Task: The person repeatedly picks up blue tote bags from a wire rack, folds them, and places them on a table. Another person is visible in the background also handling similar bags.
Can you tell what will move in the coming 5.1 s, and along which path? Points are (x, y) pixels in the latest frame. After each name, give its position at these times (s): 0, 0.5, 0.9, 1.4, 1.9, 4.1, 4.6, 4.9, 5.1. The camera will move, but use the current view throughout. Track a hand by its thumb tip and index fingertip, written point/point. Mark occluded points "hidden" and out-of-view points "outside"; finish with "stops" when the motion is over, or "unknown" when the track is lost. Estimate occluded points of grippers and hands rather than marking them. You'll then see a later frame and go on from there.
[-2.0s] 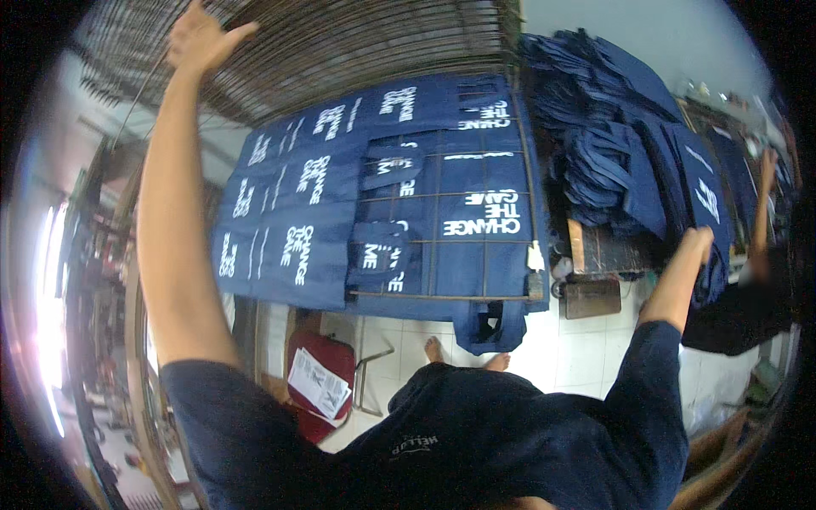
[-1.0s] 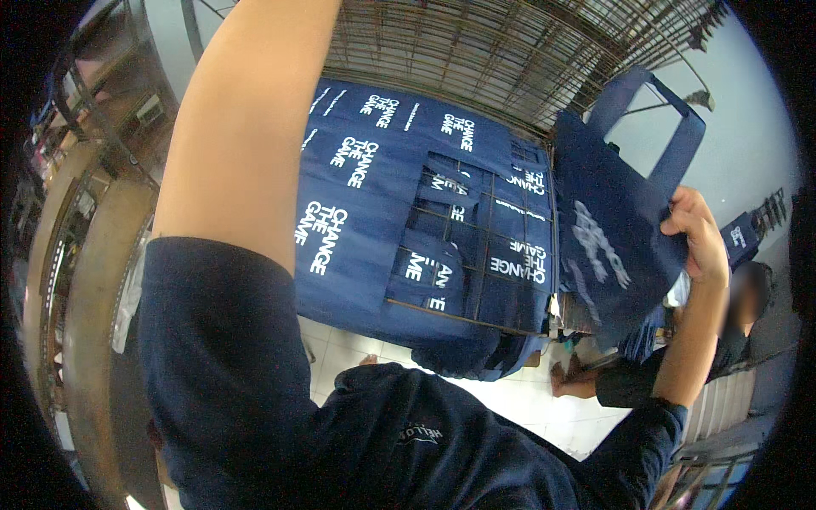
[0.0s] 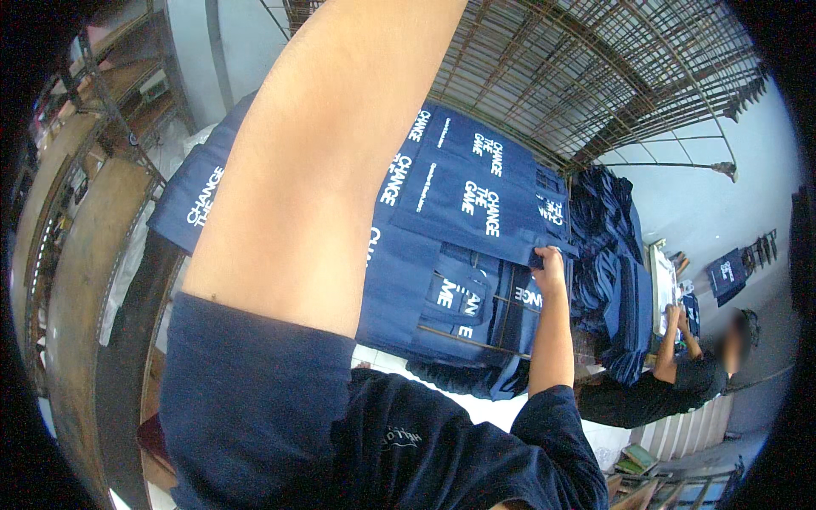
navy printed tote bag: hidden hidden hidden hidden (625, 294) (454, 294) (456, 292) stops
wire drying rack shelf: (561, 83) (544, 80) (511, 70) (502, 67) (478, 48) hidden hidden hidden hidden
right hand: (535, 251)/(541, 240) (533, 255)/(537, 253) (528, 255)/(537, 256) (608, 331)/(605, 335) (614, 329)/(606, 330) (518, 347)/(537, 337) (511, 345)/(543, 348) (512, 345)/(546, 349) (519, 354)/(560, 356)

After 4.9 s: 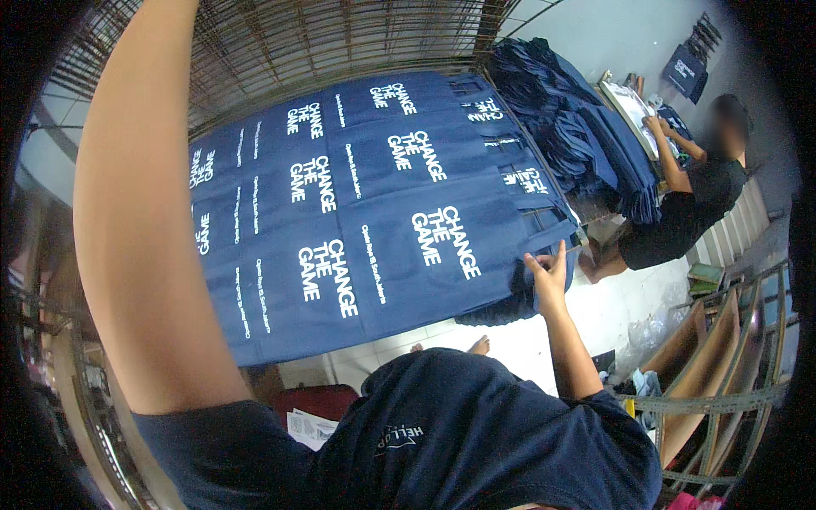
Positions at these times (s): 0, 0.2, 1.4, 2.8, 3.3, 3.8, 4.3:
navy printed tote bag: hidden hidden (634, 137) (655, 150) (529, 67) (481, 110) (471, 106)
wire drying rack shelf: hidden hidden outside (413, 13) (412, 9) outside outside
right hand: (526, 258)/(561, 240) (538, 262)/(577, 240) (649, 208)/(633, 210) (688, 158)/(681, 151) (572, 24)/(566, 23) (472, 126)/(468, 122) (461, 129)/(457, 131)

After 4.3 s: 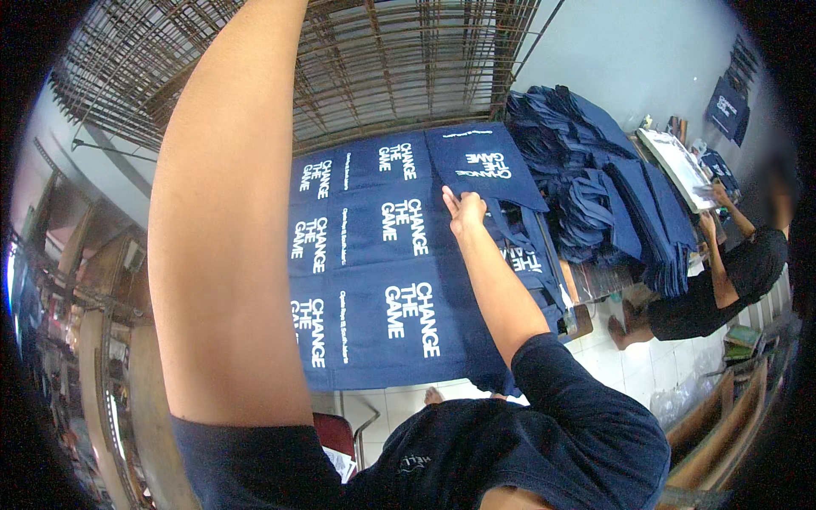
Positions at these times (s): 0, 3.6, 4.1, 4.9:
wire drying rack shelf: (357, 70) hidden hidden (365, 86)
right hand: (463, 194)/(465, 195) (510, 218)/(521, 213) (654, 266)/(647, 273) (682, 255)/(680, 254)

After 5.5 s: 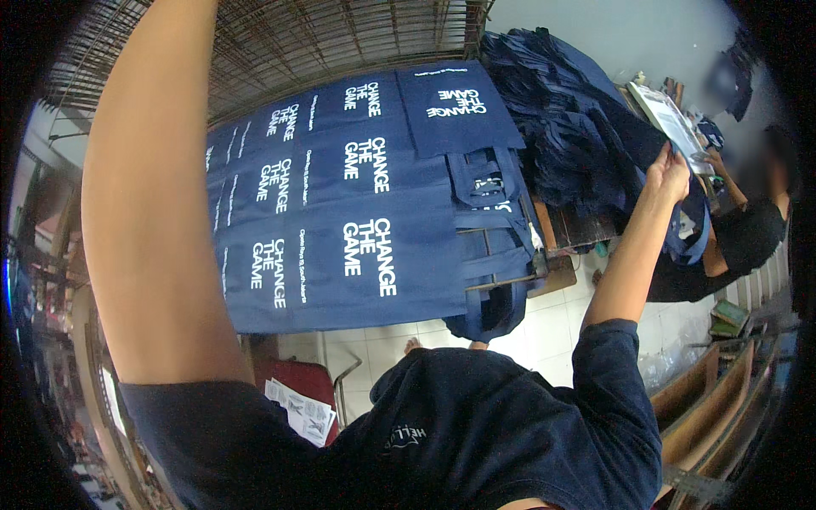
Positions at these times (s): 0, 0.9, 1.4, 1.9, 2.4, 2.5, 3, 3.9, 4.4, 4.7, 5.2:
navy printed tote bag: (635, 147) (478, 201) stops
wire drying rack shelf: (293, 45) hidden hidden (305, 25) (325, 178) (326, 172) (316, 175) (313, 175) stops
navy printed tote bag: hidden hidden hidden hidden hidden hidden (675, 133) (626, 162) (667, 168) (673, 208) (633, 215)
right hand: (674, 153)/(675, 157) (453, 268)/(475, 274) (452, 266)/(474, 272) (449, 290)/(465, 294) (528, 314)/(534, 316) (549, 295)/(554, 297) (546, 255)/(548, 250) (641, 211)/(640, 215) (684, 139)/(672, 102) (719, 164)/(701, 136) (725, 194)/(726, 183)

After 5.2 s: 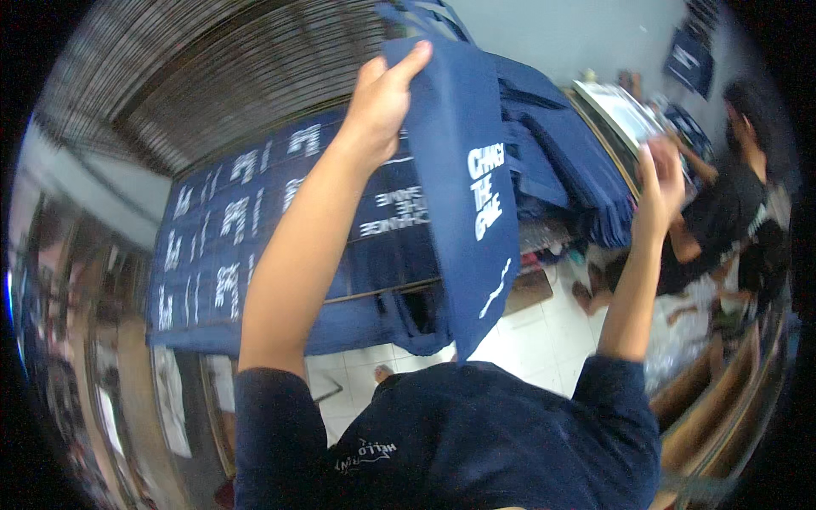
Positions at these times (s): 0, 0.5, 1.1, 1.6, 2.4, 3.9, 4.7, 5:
navy printed tote bag: (469, 191) (255, 113) (150, 183) (184, 204) stops
navy printed tote bag: hidden hidden hidden hidden hidden (561, 155) (273, 306) (190, 266)
left hand: (425, 51)/(437, 58) (154, 93)/(163, 85) (91, 207)/(93, 203) (202, 405)/(201, 408) (298, 436)/(296, 440) (323, 376)/(319, 373) (317, 277)/(324, 251) (219, 258)/(217, 230)
right hand: (639, 149)/(641, 138) (389, 204)/(391, 180) (185, 190)/(183, 165) (208, 203)/(213, 189) (207, 179)/(213, 163) (588, 170)/(584, 170) (517, 260)/(519, 198) (361, 161)/(382, 152)

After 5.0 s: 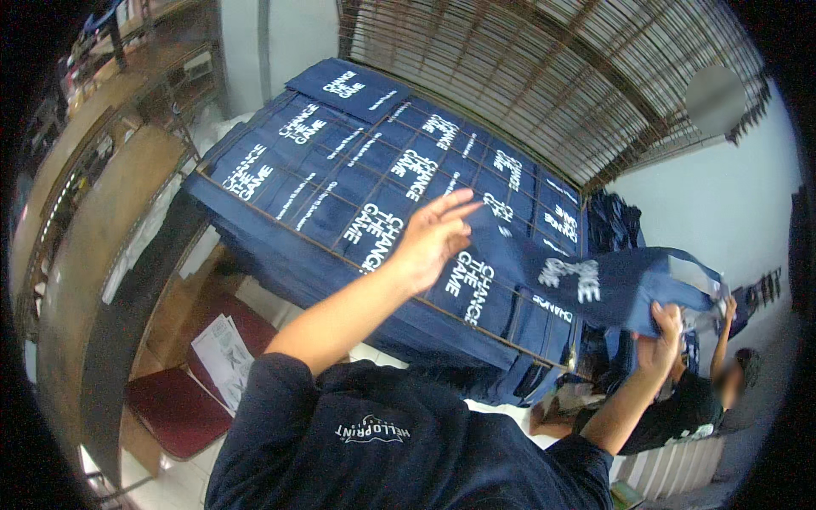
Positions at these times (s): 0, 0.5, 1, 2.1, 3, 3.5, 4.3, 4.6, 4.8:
navy printed tote bag: (571, 277) (454, 99) (441, 124) stops
navy printed tote bag: hidden hidden hidden hidden hidden hidden (678, 345) (678, 345) (635, 327)
left hand: (465, 229)/(470, 194) (371, 83)/(358, 55) (156, 251)/(146, 249) (218, 333)/(213, 332) (240, 313)/(234, 310) (307, 361)/(300, 357) (349, 378)/(337, 364) (338, 381)/(329, 365) (342, 385)/(332, 373)
right hand: (655, 305)/(660, 307) (527, 155)/(535, 152) (496, 167)/(498, 165) (491, 164)/(498, 174) (632, 265)/(635, 274) (589, 394)/(591, 395) (600, 389)/(595, 386) (637, 385)/(621, 374) (640, 374)/(627, 362)

